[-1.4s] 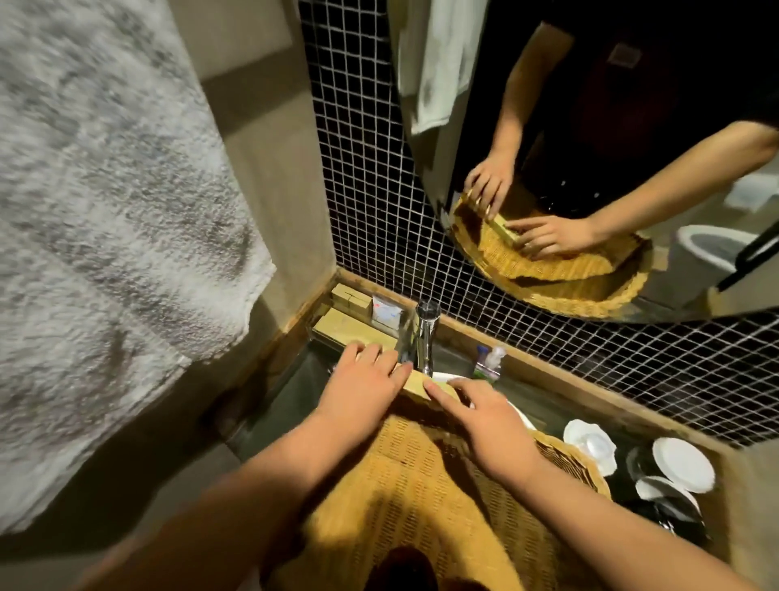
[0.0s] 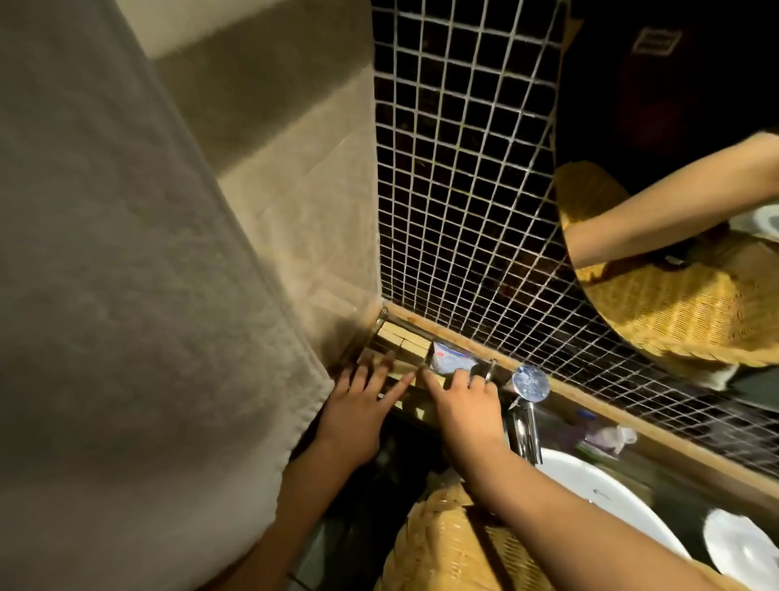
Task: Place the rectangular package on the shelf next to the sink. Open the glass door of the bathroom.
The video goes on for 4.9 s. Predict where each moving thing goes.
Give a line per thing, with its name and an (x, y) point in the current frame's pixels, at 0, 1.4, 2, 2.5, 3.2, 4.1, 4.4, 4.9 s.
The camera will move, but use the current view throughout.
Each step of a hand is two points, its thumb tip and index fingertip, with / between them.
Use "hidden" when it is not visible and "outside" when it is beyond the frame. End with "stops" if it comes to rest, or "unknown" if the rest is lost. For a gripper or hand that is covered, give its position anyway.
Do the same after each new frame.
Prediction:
long yellowish rectangular package: (408, 402) (406, 397) (409, 405) (463, 535) (463, 535) hidden hidden hidden
left hand: (382, 427)/(412, 365) (380, 426)/(400, 370) (386, 430)/(403, 368) (460, 445)/(463, 381) outside unknown
right hand: (450, 427)/(431, 361) (426, 437)/(435, 387) (422, 438)/(427, 398) (508, 483)/(510, 411) outside unknown

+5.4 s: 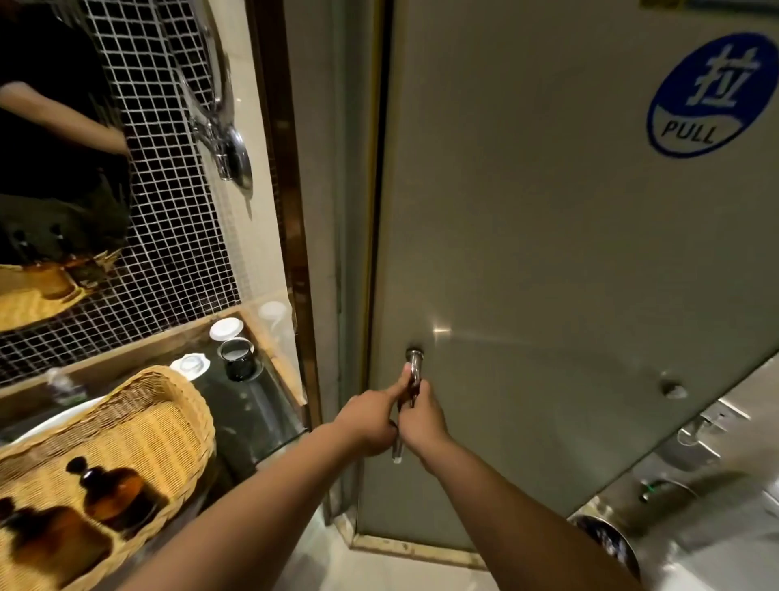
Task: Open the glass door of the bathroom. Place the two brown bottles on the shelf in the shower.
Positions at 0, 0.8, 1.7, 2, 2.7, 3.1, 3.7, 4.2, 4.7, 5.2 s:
frosted glass door: (548, 280) (580, 343) outside outside outside outside outside outside stops
left hand: (390, 424)/(411, 360) (364, 492)/(385, 431) outside outside outside outside outside outside (250, 467)/(263, 443) (45, 475)/(43, 439)
right hand: (408, 395)/(406, 391) (432, 488)/(436, 488) outside outside outside outside outside outside (367, 500)/(399, 444) (112, 472)/(119, 411)

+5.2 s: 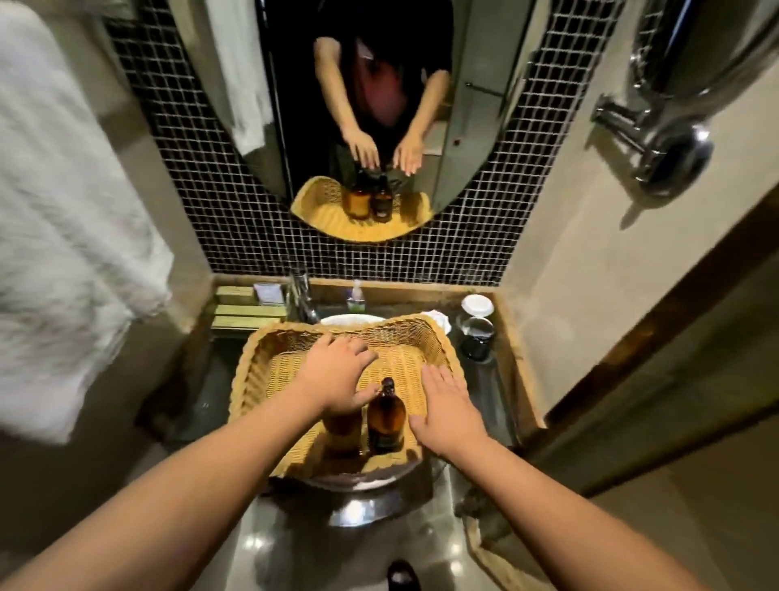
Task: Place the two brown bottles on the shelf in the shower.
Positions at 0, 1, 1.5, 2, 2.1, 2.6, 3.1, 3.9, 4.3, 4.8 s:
brown pump bottle with yellow label: (343, 425) (348, 411) (351, 390) (415, 276) (458, 265) outside outside outside outside (728, 186)
brown pump bottle with dark label: (386, 420) (385, 411) (398, 391) (474, 298) (524, 287) outside outside outside outside outside
left hand: (380, 386)/(377, 352) (368, 432)/(336, 398) (374, 412)/(345, 386) (428, 287)/(397, 244) (473, 274)/(436, 208) outside outside outside outside (731, 197)/(728, 160)
right hand: (410, 408)/(426, 358) (381, 442)/(375, 400) (383, 419)/(388, 377) (442, 301)/(507, 252) (483, 289)/(561, 240) outside outside outside outside (760, 203)/(770, 163)

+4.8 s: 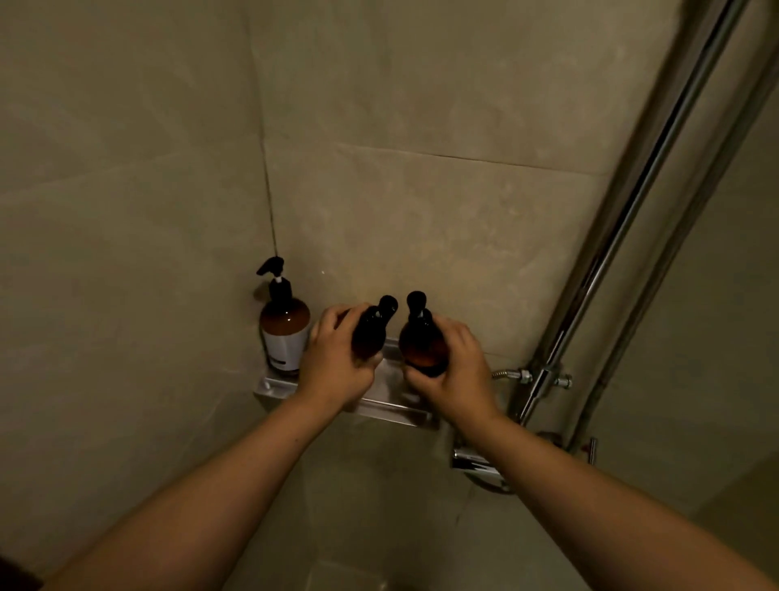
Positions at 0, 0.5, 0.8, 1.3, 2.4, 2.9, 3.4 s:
brown pump bottle with yellow label: (364, 339) (362, 332) (348, 330) (340, 328) (334, 338) stops
brown pump bottle with dark label: (424, 346) (410, 346) (393, 348) (385, 340) stops
left hand: (378, 354)/(366, 304) (382, 343)/(353, 297) (366, 336)/(326, 289) (357, 361)/(356, 306) (345, 380)/(337, 318) (331, 391)/(336, 329) (322, 390)/(323, 323)
right hand: (407, 369)/(429, 315) (388, 355)/(416, 312) (375, 358)/(407, 311) (376, 387)/(378, 325) (363, 392)/(369, 327) (374, 381)/(375, 330) (377, 389)/(375, 331)

